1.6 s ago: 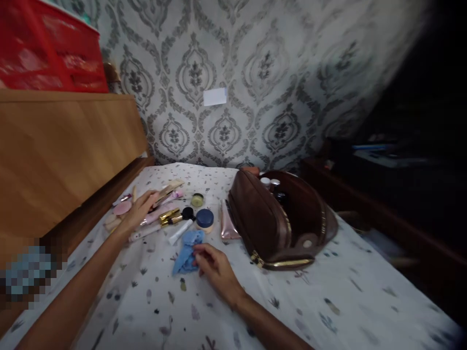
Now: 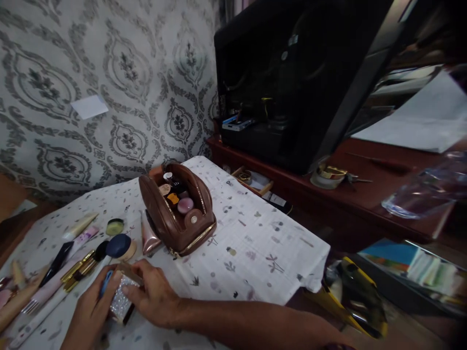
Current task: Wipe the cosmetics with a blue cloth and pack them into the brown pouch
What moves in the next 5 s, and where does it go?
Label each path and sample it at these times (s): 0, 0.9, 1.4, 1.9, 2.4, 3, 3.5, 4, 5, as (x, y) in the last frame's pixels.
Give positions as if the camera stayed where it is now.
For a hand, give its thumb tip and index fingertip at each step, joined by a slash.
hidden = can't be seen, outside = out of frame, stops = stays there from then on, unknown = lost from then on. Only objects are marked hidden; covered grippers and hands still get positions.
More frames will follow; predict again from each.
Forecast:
blue cloth: (107, 282) (106, 291) (95, 297) (101, 299) (86, 309) (106, 289) (155, 237) (153, 248) (151, 252)
glittery square compact with gold rim: (123, 297) (128, 267) (125, 271) (124, 275) (116, 278) (131, 268) (180, 187) (166, 192) hidden
left hand: (121, 273)/(124, 265) (129, 284)/(103, 256) (111, 287)/(112, 261) (123, 302)/(102, 262) (104, 295)/(102, 265) (119, 277)/(119, 248) (158, 228)/(166, 207) (156, 233)/(161, 211) (155, 235)/(158, 212)
right hand: (124, 291)/(126, 278) (129, 266)/(139, 240) (123, 268)/(137, 254) (111, 286)/(136, 245) (112, 305)/(125, 251) (137, 297)/(132, 247) (183, 206)/(187, 177) (168, 199)/(175, 192) (178, 226)/(182, 222)

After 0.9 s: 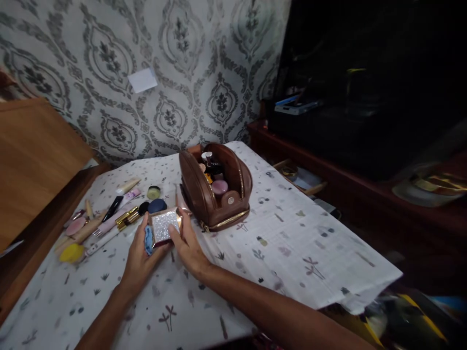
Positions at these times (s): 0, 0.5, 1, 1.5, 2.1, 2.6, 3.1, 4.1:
blue cloth: (149, 239) (140, 241) (145, 244) (134, 247) (151, 237) (194, 207) (193, 215) (191, 219)
glittery square compact with gold rim: (166, 227) (163, 229) (162, 232) (156, 232) (172, 227) (228, 163) (209, 168) hidden
left hand: (166, 240)/(147, 212) (153, 238)/(153, 219) (161, 252)/(146, 217) (148, 241)/(146, 220) (162, 231)/(161, 209) (198, 200)/(207, 183) (195, 204)/(204, 185) (193, 206)/(200, 185)
right hand: (168, 226)/(175, 208) (163, 226)/(172, 219) (154, 237)/(171, 211) (153, 251)/(164, 213) (175, 251)/(175, 210) (230, 182)/(237, 154) (211, 175)/(216, 170) (214, 204)/(216, 201)

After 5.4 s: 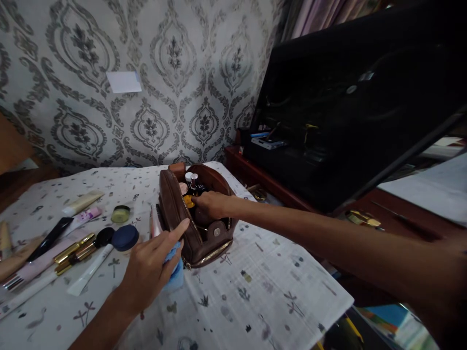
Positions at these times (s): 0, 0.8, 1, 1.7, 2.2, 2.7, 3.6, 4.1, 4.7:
right hand: (200, 215)/(195, 207) (189, 203)/(194, 197) (192, 198)/(189, 189) (198, 226)/(190, 213) (204, 209)/(191, 205) (210, 215)/(200, 210) (210, 214)/(195, 204) (206, 211)/(195, 207) (190, 218)/(184, 217)

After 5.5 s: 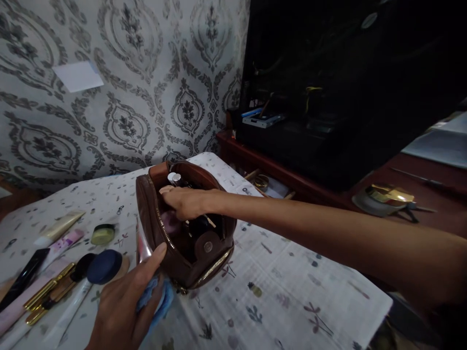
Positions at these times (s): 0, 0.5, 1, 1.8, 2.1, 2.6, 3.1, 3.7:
right hand: (177, 216)/(169, 211) (181, 229)/(171, 222) (174, 228)/(161, 217) (170, 232)/(158, 219) unknown

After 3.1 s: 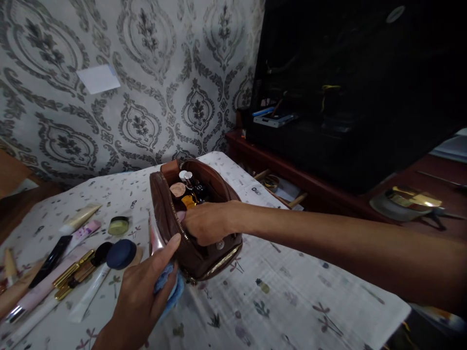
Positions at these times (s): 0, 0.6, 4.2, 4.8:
blue cloth: (170, 287) (169, 286) (136, 332) outside
left hand: (170, 267)/(177, 237) (172, 268)/(176, 237) (133, 326)/(138, 307) outside
right hand: (198, 235)/(195, 239) (218, 246)/(217, 248) unknown

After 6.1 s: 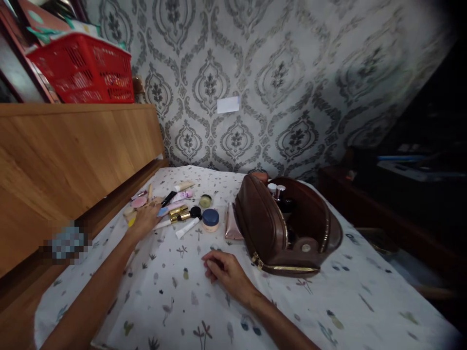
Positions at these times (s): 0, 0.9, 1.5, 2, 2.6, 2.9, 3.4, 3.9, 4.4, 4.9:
blue cloth: (163, 210) (179, 192) (232, 206) (223, 206) (213, 220) (207, 230) (193, 251) (200, 239) (194, 232) (216, 234)
cream tube with white cap: (184, 186) (184, 186) (184, 186) (184, 186) (193, 204) (199, 217) (212, 244) (209, 243) (215, 239) (217, 233)
left hand: (160, 214)/(161, 209) (184, 192)/(181, 196) (236, 208)/(235, 202) (227, 201)/(222, 203) unknown
right hand: (203, 261)/(203, 263) (211, 255)/(207, 257) (215, 255)/(209, 257) (208, 259)/(209, 261) (217, 265)/(215, 262) (217, 250)/(216, 256) (245, 244)/(219, 246) (226, 256)/(216, 239) (229, 248)/(219, 233) (228, 236)/(219, 252)

